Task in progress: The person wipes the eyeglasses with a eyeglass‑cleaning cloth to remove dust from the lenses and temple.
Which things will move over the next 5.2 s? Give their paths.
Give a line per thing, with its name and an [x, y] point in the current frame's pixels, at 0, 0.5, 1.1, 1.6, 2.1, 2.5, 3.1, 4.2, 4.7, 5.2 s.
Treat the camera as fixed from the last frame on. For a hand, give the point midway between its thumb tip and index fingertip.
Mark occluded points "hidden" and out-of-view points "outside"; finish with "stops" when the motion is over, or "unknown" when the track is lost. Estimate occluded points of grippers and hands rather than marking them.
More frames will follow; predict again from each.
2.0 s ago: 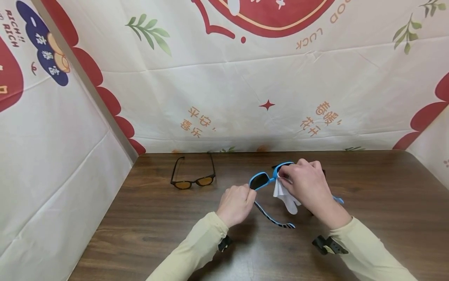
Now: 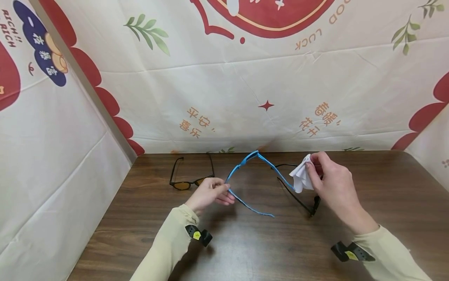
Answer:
blue-framed sunglasses: [243, 162] [249, 165] [266, 176] [262, 174] [248, 164] [239, 160] [238, 158] [260, 174] [247, 166] [234, 158]
white cleaning cloth: [302, 175] [295, 180] [293, 174] [292, 180] [294, 189] [295, 191] [286, 185] [282, 183] [284, 191] [284, 196]
left hand: [239, 188] [242, 191] [251, 202] [247, 199] [238, 189] [232, 185] [232, 185] [247, 201] [239, 191] [229, 184]
right hand: [315, 163] [307, 168] [305, 163] [304, 169] [303, 177] [302, 179] [297, 174] [290, 173] [291, 180] [290, 187]

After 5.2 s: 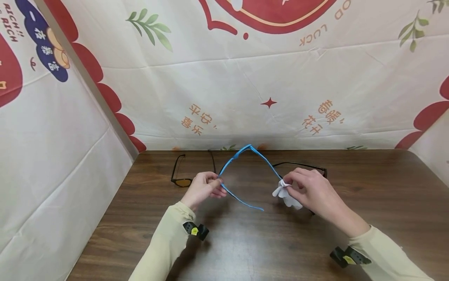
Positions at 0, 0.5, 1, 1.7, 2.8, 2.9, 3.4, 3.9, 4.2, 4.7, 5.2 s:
blue-framed sunglasses: [236, 155] [238, 155] [246, 159] [262, 169] [249, 158] [247, 158] [241, 152] [241, 151] [241, 152] [251, 153] [253, 154]
white cleaning cloth: [286, 194] [273, 199] [260, 209] [250, 198] [263, 206] [265, 206] [272, 208] [267, 208] [266, 207] [253, 201] [249, 198]
left hand: [231, 182] [233, 180] [240, 183] [250, 191] [240, 180] [238, 179] [234, 176] [235, 175] [238, 177] [249, 183] [249, 180]
right hand: [292, 186] [280, 191] [268, 198] [258, 194] [268, 200] [271, 199] [277, 195] [274, 195] [271, 196] [256, 188] [256, 186]

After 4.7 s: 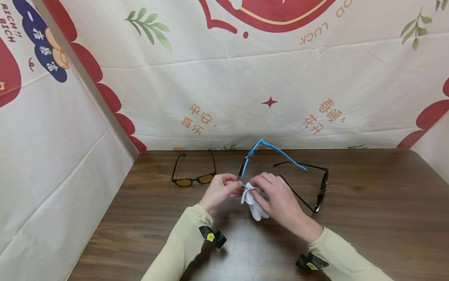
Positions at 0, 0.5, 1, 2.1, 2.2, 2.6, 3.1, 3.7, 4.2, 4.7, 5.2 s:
blue-framed sunglasses: [251, 153] [253, 154] [238, 149] [248, 157] [250, 161] [255, 176] [248, 181] stops
white cleaning cloth: [253, 201] [249, 198] [270, 203] [293, 188] [293, 188] [293, 191] [293, 193] [301, 182] [305, 166] [310, 168] [318, 173]
left hand: [249, 183] [250, 180] [239, 176] [233, 170] [234, 172] [237, 178] [233, 178] [239, 179] [284, 192] [322, 217] [325, 217]
right hand: [257, 188] [257, 186] [276, 193] [305, 180] [305, 180] [305, 184] [306, 185] [315, 173] [318, 157] [322, 157] [331, 163]

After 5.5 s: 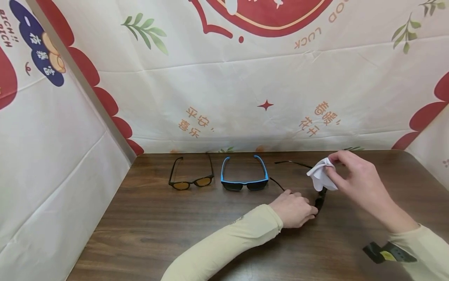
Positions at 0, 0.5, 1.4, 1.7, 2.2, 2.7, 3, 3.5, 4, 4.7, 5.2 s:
white cleaning cloth: [321, 175] [332, 172] [304, 186] [296, 195] [300, 189] [301, 184] [293, 187] [289, 193] [289, 186] [284, 200] [296, 178]
black sunglasses: [322, 194] [320, 181] [298, 169] [296, 164] [294, 164] [293, 167] [288, 166] [284, 161] [283, 160] [276, 163] [280, 177]
left hand: [319, 218] [312, 204] [296, 192] [294, 188] [292, 190] [291, 194] [287, 190] [283, 188] [283, 188] [276, 191] [276, 199]
right hand: [334, 166] [348, 163] [309, 173] [302, 184] [302, 176] [302, 168] [294, 180] [293, 182] [292, 177] [288, 189] [303, 163]

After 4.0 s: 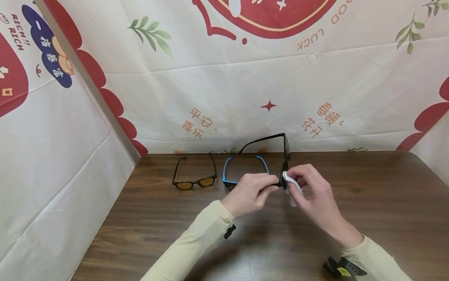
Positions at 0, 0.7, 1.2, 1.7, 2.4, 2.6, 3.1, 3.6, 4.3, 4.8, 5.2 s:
white cleaning cloth: [292, 186] [287, 200] [299, 179] [299, 178] [291, 181] [301, 184] [295, 184] [293, 173] [293, 172] [303, 180] [292, 187]
black sunglasses: [286, 159] [279, 163] [282, 176] [282, 186] [278, 183] [276, 180] [278, 181] [277, 177] [276, 181] [274, 178] [274, 177]
left hand: [286, 188] [278, 191] [278, 199] [274, 197] [264, 189] [262, 189] [261, 191] [262, 191] [260, 191] [258, 188] [258, 188]
right hand: [295, 177] [290, 188] [306, 163] [302, 164] [294, 175] [302, 171] [295, 174] [293, 165] [293, 167] [303, 164] [290, 176]

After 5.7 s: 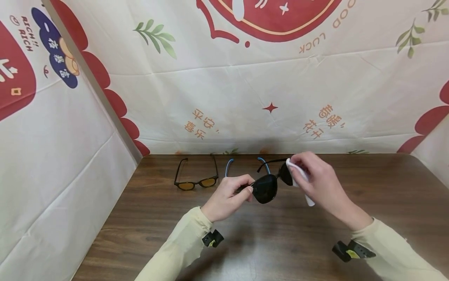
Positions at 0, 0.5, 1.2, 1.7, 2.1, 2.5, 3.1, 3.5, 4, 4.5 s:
white cleaning cloth: [298, 177] [301, 201] [285, 206] [278, 198] [280, 195] [280, 190] [263, 178] [270, 184] [264, 188] [261, 187]
black sunglasses: [277, 180] [273, 168] [287, 168] [290, 168] [287, 170] [283, 171] [283, 167] [276, 171] [275, 174] [277, 176]
left hand: [260, 191] [259, 181] [269, 178] [271, 179] [274, 186] [270, 193] [275, 199] [267, 201] [265, 201] [268, 204]
right hand: [298, 167] [301, 185] [293, 186] [294, 183] [291, 180] [287, 177] [271, 176] [276, 178] [272, 192] [270, 192]

